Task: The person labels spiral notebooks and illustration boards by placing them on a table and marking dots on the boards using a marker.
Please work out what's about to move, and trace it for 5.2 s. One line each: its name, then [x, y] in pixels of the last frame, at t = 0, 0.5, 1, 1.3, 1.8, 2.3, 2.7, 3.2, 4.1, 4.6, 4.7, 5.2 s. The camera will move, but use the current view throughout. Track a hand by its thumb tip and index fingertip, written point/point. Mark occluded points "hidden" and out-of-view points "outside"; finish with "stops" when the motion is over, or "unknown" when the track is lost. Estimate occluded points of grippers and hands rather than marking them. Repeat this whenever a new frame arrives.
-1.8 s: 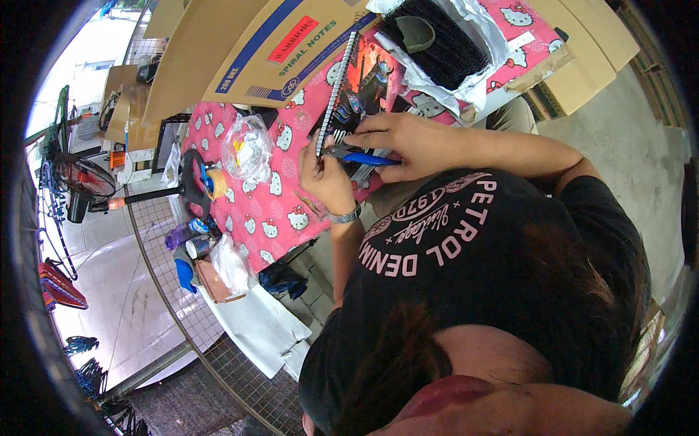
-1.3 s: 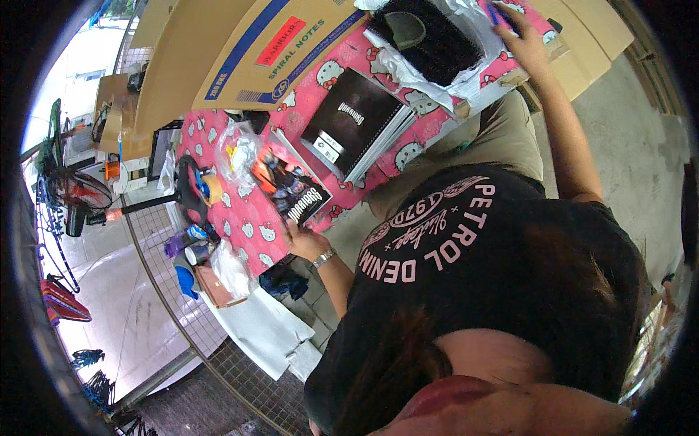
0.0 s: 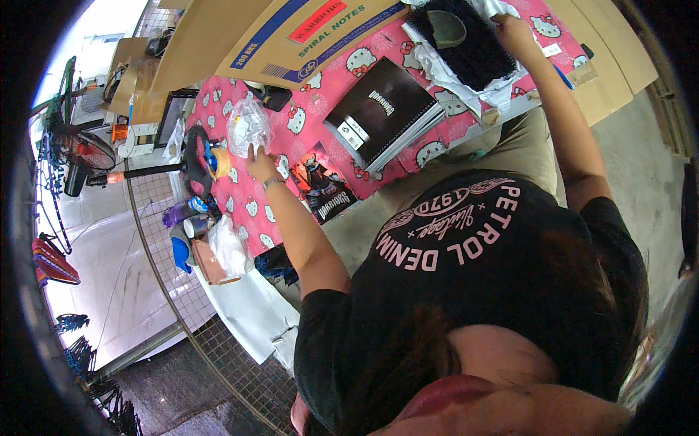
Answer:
Warriors spiral notebook: [380, 110] [379, 109] [373, 112] [374, 113] [384, 111] [390, 109] [395, 105] [393, 107] [389, 107] [391, 109] [392, 109] [387, 114]
left hand: [259, 148]/[251, 143] [406, 133]/[398, 115] [351, 122]/[352, 105] [362, 120]/[360, 104] [392, 105]/[374, 96] [393, 106]/[379, 93] [403, 106]/[395, 90] [404, 104]/[389, 89] [394, 107]/[384, 95] [398, 113]/[387, 95] [397, 114]/[386, 98] [389, 113]/[372, 99]
right hand: [499, 24]/[493, 16] [471, 23]/[478, 25] [461, 10]/[462, 8] [452, 9]/[438, 5] [441, 78]/[427, 68] [442, 100]/[423, 88] [433, 104]/[416, 85] [424, 103]/[410, 87] [414, 108]/[402, 96] [424, 113]/[413, 89] [426, 117]/[413, 91] [451, 50]/[437, 28]

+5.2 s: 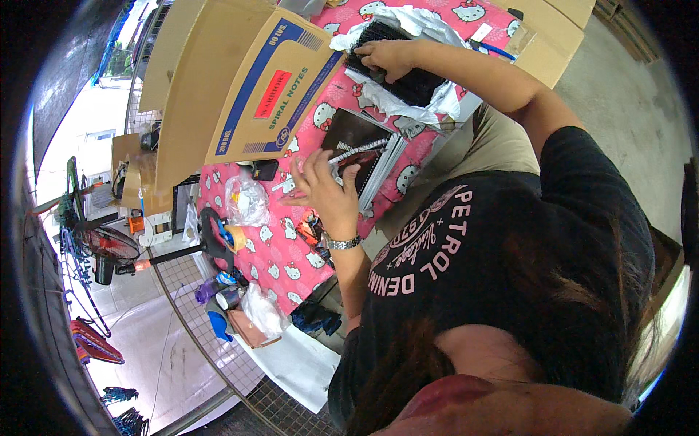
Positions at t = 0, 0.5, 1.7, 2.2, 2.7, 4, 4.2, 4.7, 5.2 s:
Warriors spiral notebook: [347, 162] [346, 169] [340, 171] [339, 170] [332, 171] [324, 140] [327, 139] [326, 130] [327, 133]
blue-handled cutting pliers: [493, 49] [493, 49] [493, 49] [493, 49] [493, 49] [493, 49] [474, 61] [342, 169] [342, 191]
dark green rubber pad: [371, 57] [343, 142] [318, 151] [305, 156] [297, 164] [378, 37] [376, 46] stops
left hand: [347, 161]/[328, 155] [355, 167]/[332, 167] [335, 171]/[307, 171] [337, 172]/[303, 173] [313, 185]/[291, 188] [297, 179]/[290, 178] [296, 184]/[292, 179] [304, 175]/[296, 171] [308, 180]/[300, 178]
right hand: [389, 80]/[370, 65] [347, 148]/[339, 157] [335, 158]/[325, 154] [309, 157]/[311, 162] [299, 166]/[292, 173] [406, 35]/[398, 19] [476, 63]/[481, 44] [367, 176]/[336, 152] [340, 187]/[329, 187]

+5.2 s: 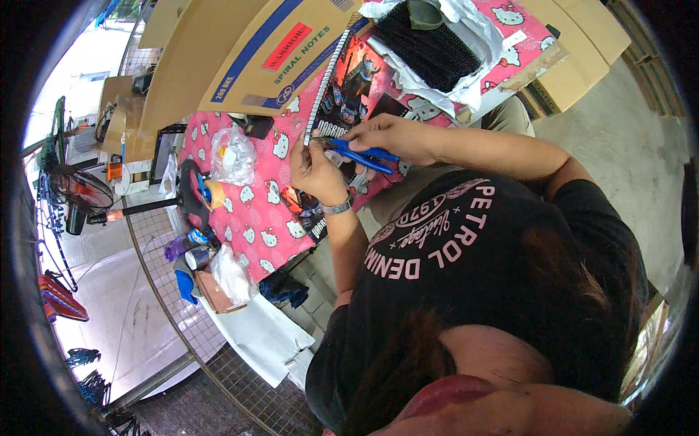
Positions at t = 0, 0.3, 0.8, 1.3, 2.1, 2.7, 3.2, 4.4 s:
Warriors spiral notebook: [347, 90] [286, 195] [315, 193] [316, 196] [310, 199] stops
Warriors spiral notebook: [384, 112] [384, 112] [384, 112] [384, 112] [351, 116] [352, 123] [321, 137] [337, 126]
blue-handled cutting pliers: [358, 154] [492, 21] [519, 59] [519, 59] [519, 59] [519, 59] [519, 59] hidden
left hand: [314, 136]/[306, 133] [248, 219]/[241, 207] [313, 198]/[296, 189] [306, 186]/[293, 181] [329, 122]/[323, 112] [349, 117]/[337, 112] [375, 104]/[362, 91] [381, 108]/[354, 104]
right hand: [353, 150]/[337, 148] [494, 24]/[487, 8] [500, 9]/outside [398, 48]/[399, 43] [378, 81]/[361, 76] [399, 89]/[380, 85] [394, 90]/[383, 74] [436, 22]/[428, 3]

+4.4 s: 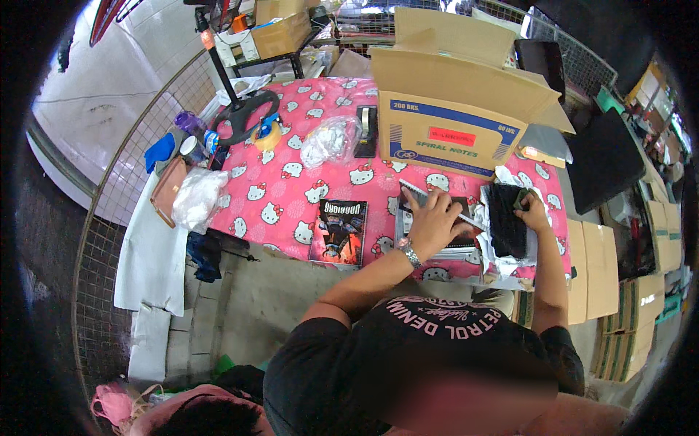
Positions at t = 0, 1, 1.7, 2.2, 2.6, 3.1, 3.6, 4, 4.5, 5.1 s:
Warriors spiral notebook: [439, 211] [438, 214] [444, 215] [443, 208] [444, 212] [447, 216] [444, 224] [437, 229] [447, 234] [443, 208]
dark green rubber pad: [523, 201] [527, 176] [480, 229] [476, 218] [474, 223] [469, 211] [458, 209] [440, 212] [455, 209] [526, 228]
left hand: [469, 228]/[456, 211] [469, 236]/[455, 216] [468, 239]/[458, 215] [472, 240]/[468, 211] [471, 238]/[458, 203] [462, 233]/[453, 199] [454, 224]/[448, 188] [435, 216]/[426, 190] [444, 217]/[440, 193] [420, 205]/[414, 198]
right hand: [517, 214]/[524, 200] [517, 178]/[526, 169] [500, 227]/[477, 222] [482, 223]/[478, 214] [483, 217]/[471, 210] [474, 212]/[469, 202] [471, 205]/[462, 197] [456, 205]/[444, 197] [459, 198]/[455, 193] [551, 226]/[556, 222]

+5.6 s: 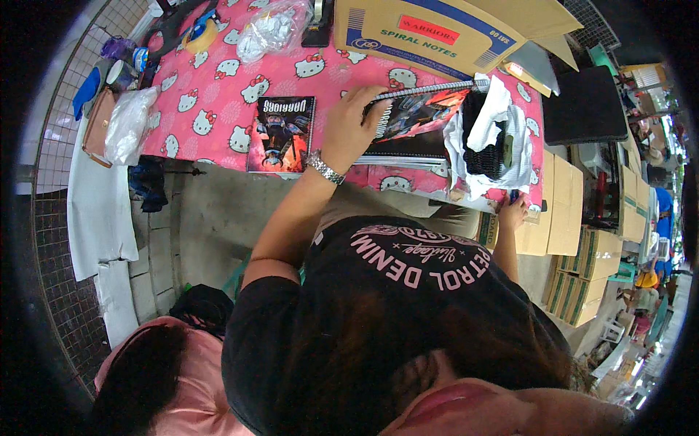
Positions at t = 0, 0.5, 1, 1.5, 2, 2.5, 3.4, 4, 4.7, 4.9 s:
Warriors spiral notebook: [422, 108] [424, 108] [422, 107] [424, 104] [301, 95] [278, 132] [288, 128] stops
blue-handled cutting pliers: [513, 197] [461, 132] [411, 133] [408, 135] [520, 145] [511, 197] [513, 199] stops
white wrapping paper sheet: [488, 114] [488, 114] [488, 114] [488, 114] [488, 114] [488, 114] [404, 120] [374, 90] [277, 10] [313, 24]
left hand: [389, 103]/[383, 87] [395, 104]/[391, 91] [388, 112]/[385, 101] [376, 108]/[392, 88] [254, 125]/[250, 116] [249, 156]/[238, 149] [408, 134]/[390, 69] [366, 38]/[393, 35] [276, 13]/[281, 11] [302, 23]/[311, 24]
right hand: [506, 195]/[521, 195] [454, 144]/[469, 113] [410, 152]/[422, 115] [400, 147]/[405, 123] [520, 136]/[524, 124] [522, 172]/[527, 171] [409, 111]/[398, 99] [367, 113]/[373, 60] [448, 127]/[493, 84] [496, 136]/[534, 110]

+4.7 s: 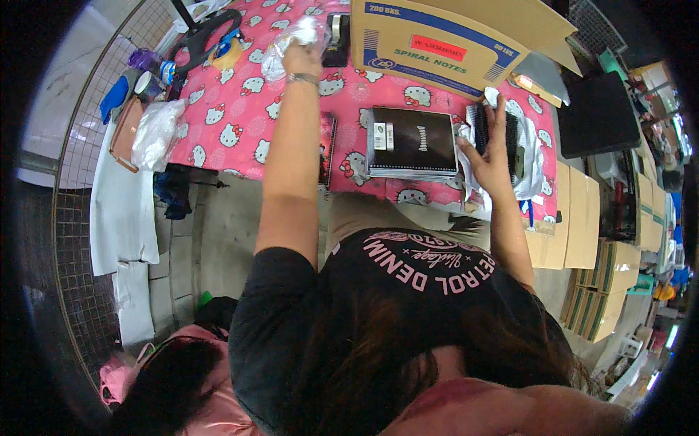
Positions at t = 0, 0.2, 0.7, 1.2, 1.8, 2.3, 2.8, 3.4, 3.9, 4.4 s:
Warriors spiral notebook: [413, 138] [413, 138] [413, 138] [413, 138] [413, 138] [413, 138] [420, 138] [422, 127] stops
dark green rubber pad: [521, 161] [521, 161] [521, 161] [521, 161] [521, 161] [536, 164] [537, 200] [545, 207] stops
white wrapping paper sheet: [307, 33] [339, 47] [320, 38] hidden hidden hidden hidden hidden hidden hidden
clear plastic bag of crumpled paper: [289, 49] [289, 49] [301, 49] [308, 48] stops
left hand: [306, 35]/[310, 33] [329, 45]/[337, 46] [342, 32]/[339, 28] [140, 139]/[133, 125] [159, 171]/[154, 162] [194, 97]/[193, 90] [435, 167]/[438, 151] [442, 131]/[449, 122] [462, 138]/[450, 122] [472, 140]/[458, 128]
right hand: [460, 140]/[500, 98] [507, 149]/[540, 122] [527, 148]/[531, 131] [571, 129]/[573, 116] [539, 152]/[541, 147] [518, 160]/[528, 158] [532, 198]/[533, 195] [502, 140]/[504, 141] [524, 144]/[524, 130] [485, 156]/[483, 131]

